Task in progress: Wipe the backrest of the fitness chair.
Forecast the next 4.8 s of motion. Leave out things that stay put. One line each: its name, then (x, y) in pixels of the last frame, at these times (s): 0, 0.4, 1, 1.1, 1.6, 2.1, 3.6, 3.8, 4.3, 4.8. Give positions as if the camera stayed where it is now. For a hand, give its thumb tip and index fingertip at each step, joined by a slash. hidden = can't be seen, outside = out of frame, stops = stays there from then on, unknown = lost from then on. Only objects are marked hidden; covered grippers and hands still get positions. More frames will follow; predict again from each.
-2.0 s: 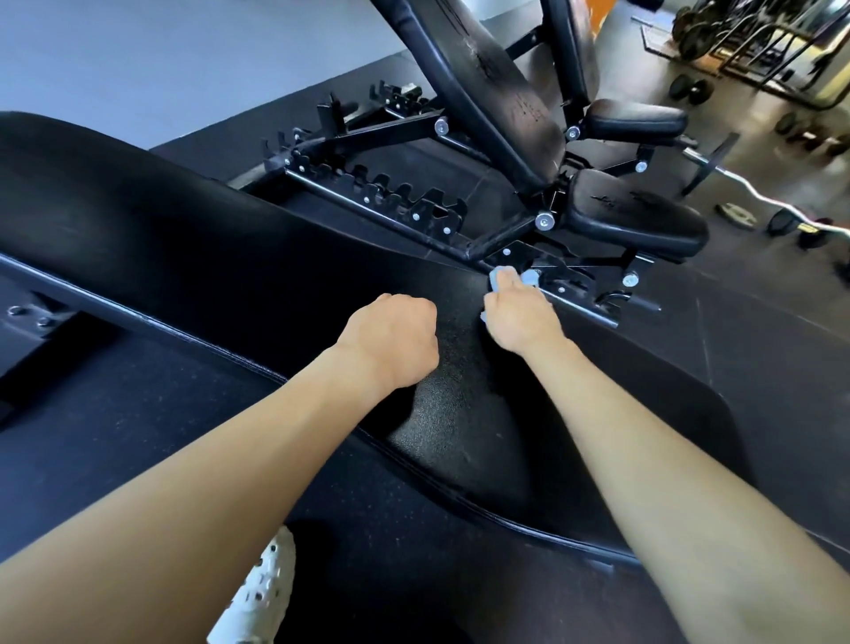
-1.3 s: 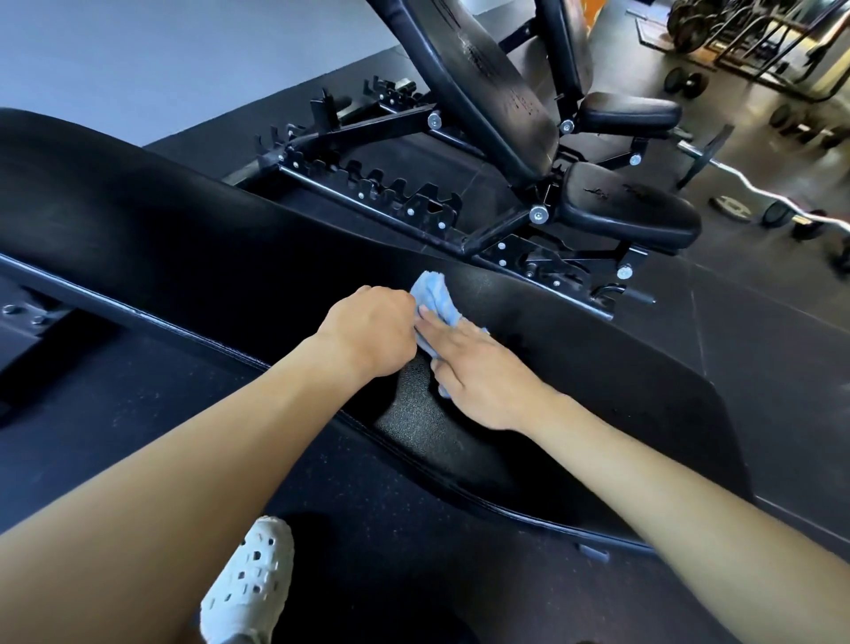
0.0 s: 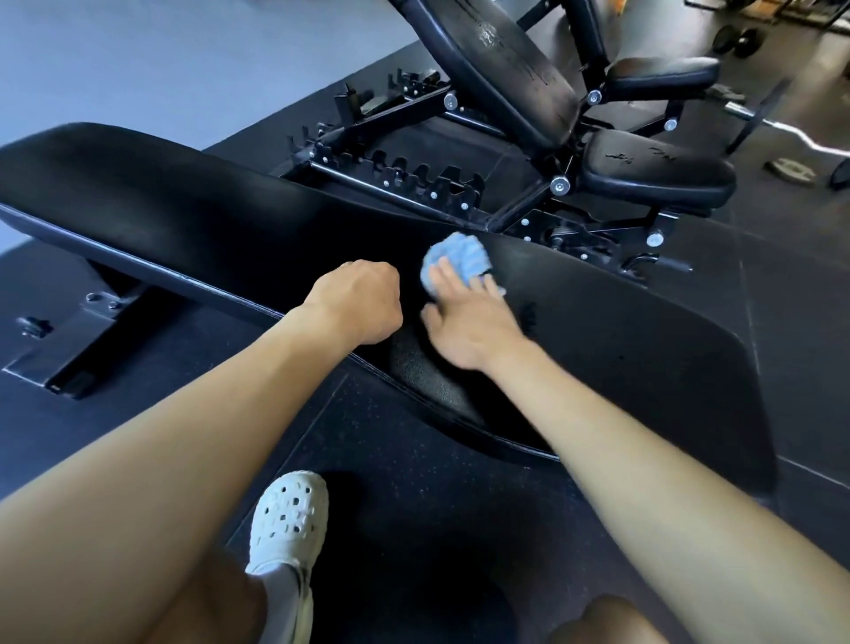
light blue cleaning cloth: (457, 263) (531, 295) (550, 296) (501, 319) (481, 276) (516, 233) (560, 247) (603, 258) (620, 275) (610, 274)
left hand: (383, 294)/(385, 303) (389, 304)/(396, 317) (431, 309)/(432, 323) (441, 309)/(442, 320) (463, 288)/(458, 297) (455, 288)/(455, 285) (474, 283)/(476, 290) (476, 289)/(477, 296) (503, 297)/(504, 304) (512, 300)/(513, 306)
right hand: (425, 314)/(429, 276) (508, 338)/(511, 298) (507, 347)/(512, 305) (487, 379)/(481, 328) (467, 324)/(458, 289) (495, 247)/(499, 247) (562, 259)/(572, 262) (572, 261)/(578, 266) (598, 293)/(607, 270) (586, 300)/(589, 270)

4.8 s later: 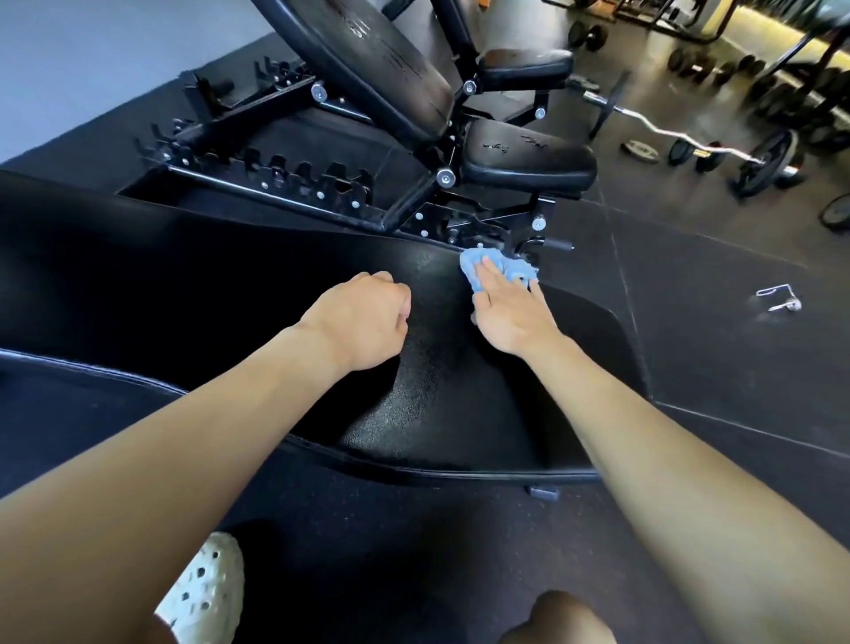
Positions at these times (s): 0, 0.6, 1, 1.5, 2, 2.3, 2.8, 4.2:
light blue cleaning cloth: (497, 268) (479, 279) (568, 292) (560, 285) (570, 286) (572, 308) (591, 313) (560, 308)
left hand: (399, 311)/(402, 317) (421, 323)/(423, 323) (461, 328)/(465, 333) (483, 346)/(488, 339) (497, 346)/(497, 331) (500, 347)/(502, 332) (507, 356)/(517, 339) (559, 346)/(556, 352)
right hand: (477, 298)/(478, 266) (461, 325)/(457, 286) (538, 316)/(542, 285) (539, 299)/(543, 283) (545, 301)/(550, 290) (539, 335)/(550, 308) (552, 341)/(571, 318) (574, 295)/(576, 305)

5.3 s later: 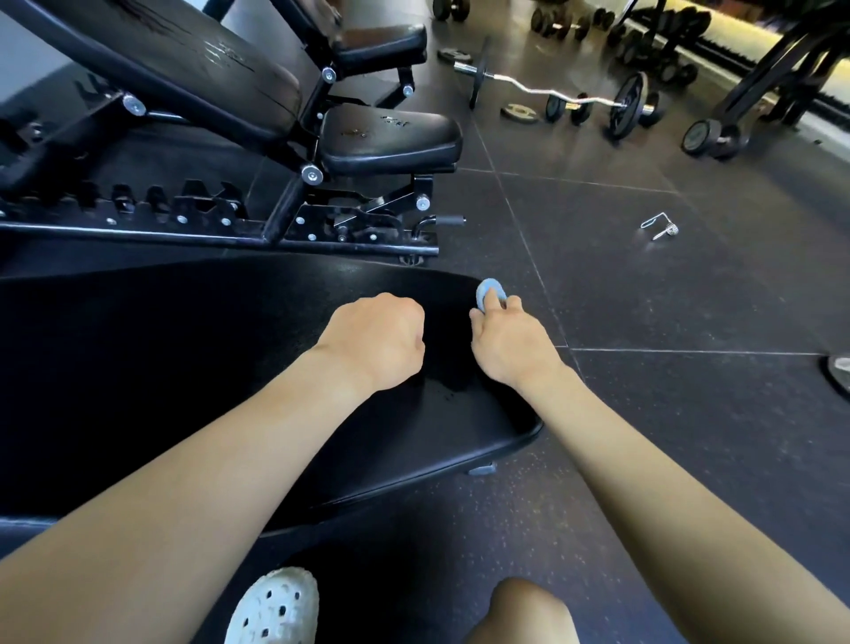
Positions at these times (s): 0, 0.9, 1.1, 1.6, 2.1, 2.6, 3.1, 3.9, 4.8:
light blue cleaning cloth: (490, 292) (354, 306) (320, 328) (340, 337) (253, 392) (211, 438) (157, 423) outside (90, 474)
left hand: (407, 334)/(412, 346) (281, 364)/(271, 384) (230, 402)/(228, 417) (181, 431)/(195, 423) (144, 472)/(149, 448) (108, 495)/(124, 500) outside outside (104, 589)/(141, 582)
right hand: (478, 319)/(489, 325) (314, 365)/(319, 325) (327, 367)/(317, 330) (321, 382)/(320, 341) (248, 457)/(256, 397) (174, 523)/(220, 442) (69, 500)/(151, 428) outside (80, 549)/(92, 488)

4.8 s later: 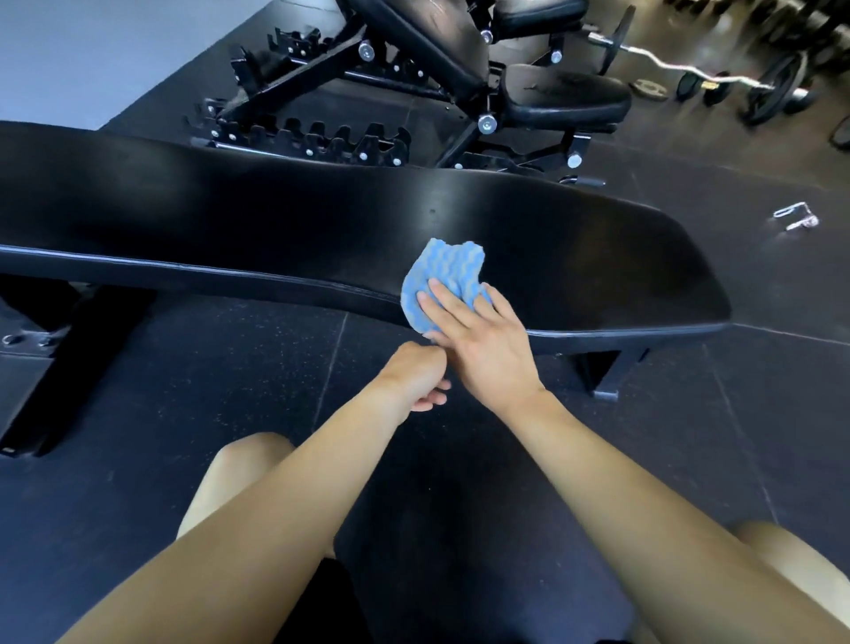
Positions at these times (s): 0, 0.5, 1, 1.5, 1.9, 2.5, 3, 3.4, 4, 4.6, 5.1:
light blue cleaning cloth: (442, 279) (618, 321) (596, 349) (487, 317) (517, 348) (509, 350) (606, 354) (569, 375) (658, 325) (641, 284) (606, 287)
left hand: (434, 357)/(446, 363) (496, 360)/(505, 355) (489, 363)/(507, 357) (459, 346)/(481, 342) (454, 359)/(481, 351) (473, 359)/(492, 353) (497, 362)/(506, 354) (517, 363)/(526, 354) (573, 319)/(562, 337) (570, 327)/(557, 348) (542, 365)/(546, 365)
right hand: (438, 322)/(433, 292) (582, 346)/(597, 330) (609, 342)/(609, 343) (486, 350)/(475, 343) (514, 363)/(504, 356) (510, 359)/(506, 353) (606, 367)/(608, 361) (577, 371)/(580, 369) (670, 311)/(669, 306) (627, 283)/(611, 283) (580, 304)/(575, 303)

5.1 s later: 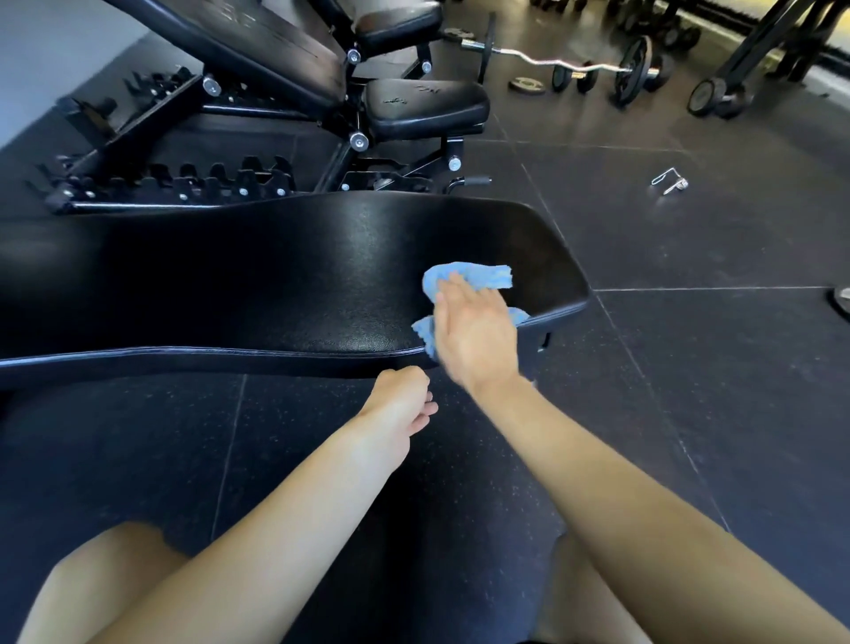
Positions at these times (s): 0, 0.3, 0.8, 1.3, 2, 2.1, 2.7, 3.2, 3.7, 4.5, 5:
light blue cleaning cloth: (462, 292) (430, 301) (489, 301) (539, 285) (554, 247) (537, 251) (540, 252) (564, 288) (557, 303) (517, 324) (495, 330)
left hand: (415, 384)/(424, 381) (424, 378)/(432, 383) (484, 362)/(500, 368) (516, 369)/(519, 381) (542, 316)/(543, 315) (537, 315)/(537, 316) (530, 321)/(533, 323) (532, 318)/(535, 322) (489, 318)/(483, 336) (470, 345)/(475, 359) (439, 329)/(448, 339)
right hand: (439, 315)/(439, 312) (426, 328)/(417, 307) (489, 328)/(479, 311) (532, 308)/(523, 306) (548, 259)/(546, 257) (548, 241)/(544, 238) (554, 237)/(549, 226) (584, 309)/(582, 301) (570, 290)/(574, 285) (546, 306)/(557, 303) unknown

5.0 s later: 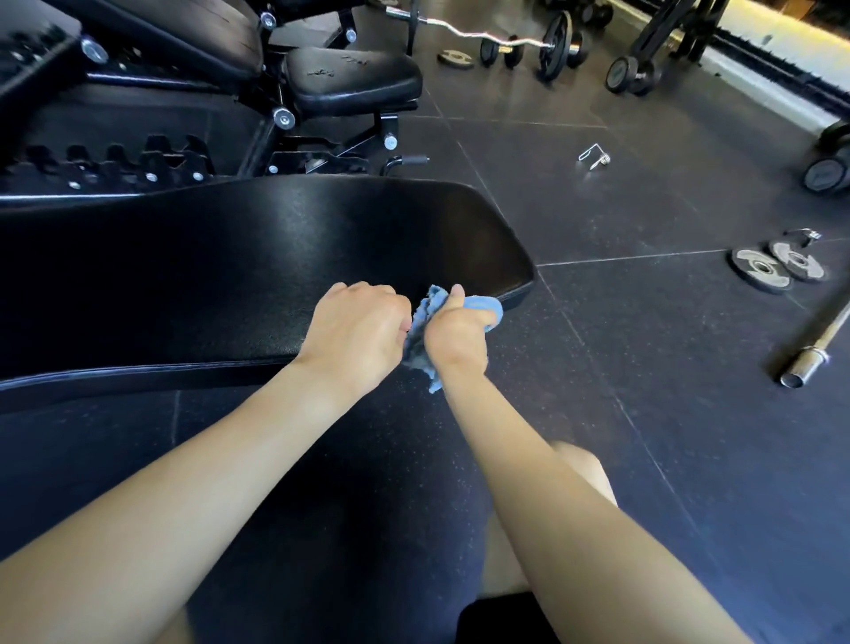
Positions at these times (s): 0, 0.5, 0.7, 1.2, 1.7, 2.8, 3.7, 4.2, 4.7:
light blue cleaning cloth: (449, 316) (424, 326) (440, 323) (386, 346) (379, 345) (298, 294) (323, 257) (251, 287) (253, 224)
left hand: (394, 322)/(403, 332) (370, 335)/(386, 345) (365, 333)/(380, 342) (332, 333)/(352, 340) (328, 331)/(351, 340) (217, 281)/(231, 282) (168, 314)/(180, 319) (173, 309)/(179, 307) (195, 310)/(184, 300)

